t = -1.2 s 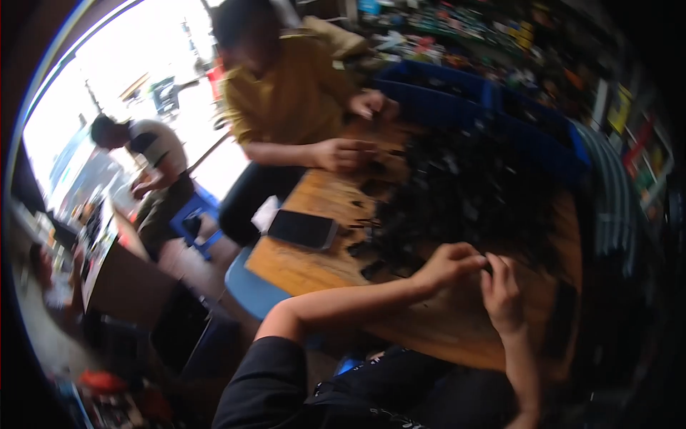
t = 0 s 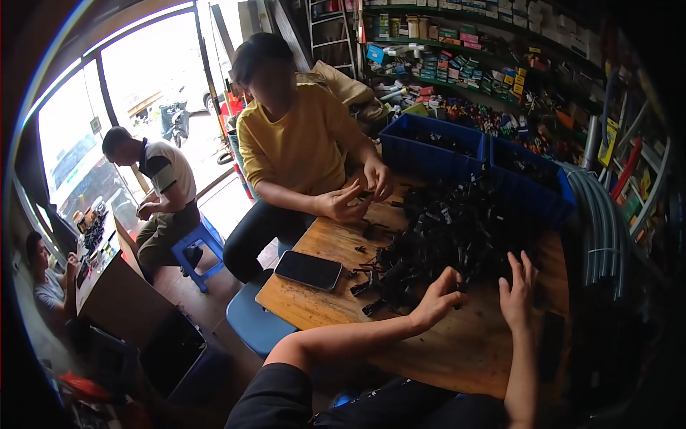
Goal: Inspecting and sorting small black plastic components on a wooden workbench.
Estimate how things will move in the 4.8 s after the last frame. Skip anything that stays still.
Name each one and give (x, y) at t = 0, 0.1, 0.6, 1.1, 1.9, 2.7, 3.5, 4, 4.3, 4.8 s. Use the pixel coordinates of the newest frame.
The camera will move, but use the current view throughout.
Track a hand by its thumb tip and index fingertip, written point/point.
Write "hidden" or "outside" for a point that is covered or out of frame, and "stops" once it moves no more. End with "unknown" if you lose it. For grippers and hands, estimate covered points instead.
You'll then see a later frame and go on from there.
black plastic component with wire: hidden hidden hidden (488, 308) (485, 298) (466, 298) (463, 298) (459, 295) (465, 298) (455, 297)
left hand: (462, 295)/(459, 283) (467, 300)/(466, 287) (470, 315)/(470, 308) (477, 309)/(484, 291) (477, 305)/(474, 295) (458, 307)/(465, 296) (462, 296)/(459, 302) (463, 301)/(458, 302) (463, 298)/(457, 298) (460, 295)/(464, 288)
right hand: (504, 281)/(511, 256) (501, 285)/(504, 268) (501, 302)/(502, 292) (494, 313)/(496, 307) (498, 292)/(500, 282) (470, 302)/(466, 299) (463, 307)/(474, 288) (461, 307)/(468, 295) (461, 308)/(475, 282) (512, 284)/(515, 282)

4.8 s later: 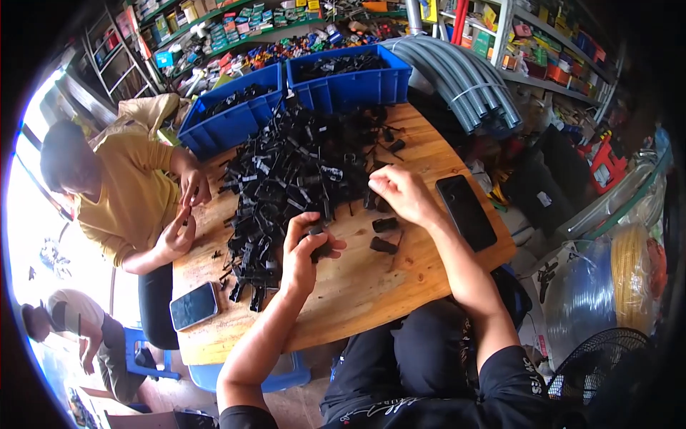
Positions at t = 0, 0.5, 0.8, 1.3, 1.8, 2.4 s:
black plastic component with wire: (318, 240) (320, 242) (303, 238) (298, 238) (304, 239) (307, 239)
black plastic component with wire: (383, 246) (383, 246) (363, 253) (359, 242) (363, 252) (340, 227)
small black plastic housing: (385, 224) (351, 232) (343, 235) (344, 222) (346, 222) hidden
right hand: (371, 184)/(375, 180) (360, 228)/(362, 222) (369, 266)/(360, 246) (368, 228)/(365, 226) (368, 260)/(361, 245) (357, 214)/(352, 197)

